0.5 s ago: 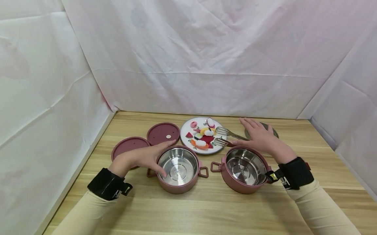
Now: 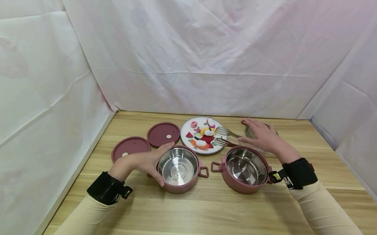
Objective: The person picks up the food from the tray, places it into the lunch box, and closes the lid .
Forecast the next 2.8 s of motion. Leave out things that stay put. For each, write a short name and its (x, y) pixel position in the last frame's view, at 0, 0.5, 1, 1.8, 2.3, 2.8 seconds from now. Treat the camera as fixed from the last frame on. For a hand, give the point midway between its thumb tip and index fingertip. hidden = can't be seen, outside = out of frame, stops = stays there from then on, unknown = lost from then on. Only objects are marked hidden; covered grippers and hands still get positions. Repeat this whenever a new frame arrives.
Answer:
metal tongs with white grips: (240, 140) (240, 140) (246, 142) (245, 141) (249, 134) (243, 128)
right hand: (241, 130) (256, 137) (257, 145) (258, 146) (263, 139) (259, 129)

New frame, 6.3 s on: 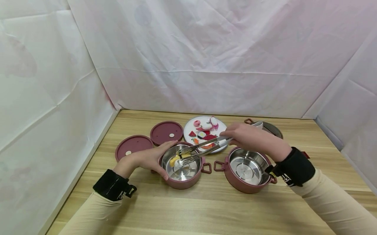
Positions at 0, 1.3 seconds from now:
yellow egg sushi with black band: (180, 158) (177, 169)

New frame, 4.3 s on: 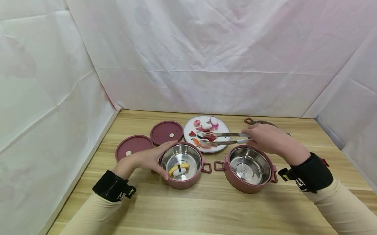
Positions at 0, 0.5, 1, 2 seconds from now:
metal tongs with white grips: (237, 138) (237, 140) (237, 138) (224, 142)
orange shrimp sushi: (203, 144) (203, 144) (203, 143) (183, 148)
right hand: (245, 140) (245, 141) (247, 139) (236, 142)

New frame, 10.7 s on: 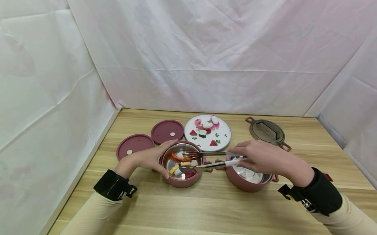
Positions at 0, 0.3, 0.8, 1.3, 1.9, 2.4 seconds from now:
metal tongs with white grips: (224, 159) (225, 159) (232, 155) (245, 150) (262, 153) (264, 152)
right hand: (232, 160) (233, 160) (240, 156) (256, 153) (272, 159) (275, 158)

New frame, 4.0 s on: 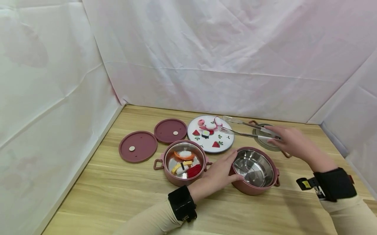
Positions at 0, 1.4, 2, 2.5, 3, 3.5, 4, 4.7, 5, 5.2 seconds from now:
metal tongs with white grips: (258, 132) (244, 127) (253, 131) (277, 140) (300, 162) (295, 174) (293, 175) (285, 139) (272, 127) (265, 122)
pink and white sushi: (210, 127) (212, 128) (216, 128) (232, 133) (249, 153) (246, 171) (245, 175) stops
right hand: (268, 135) (252, 129) (263, 134) (292, 143) (321, 165) (313, 176) (311, 177) (300, 143) (284, 131) (276, 126)

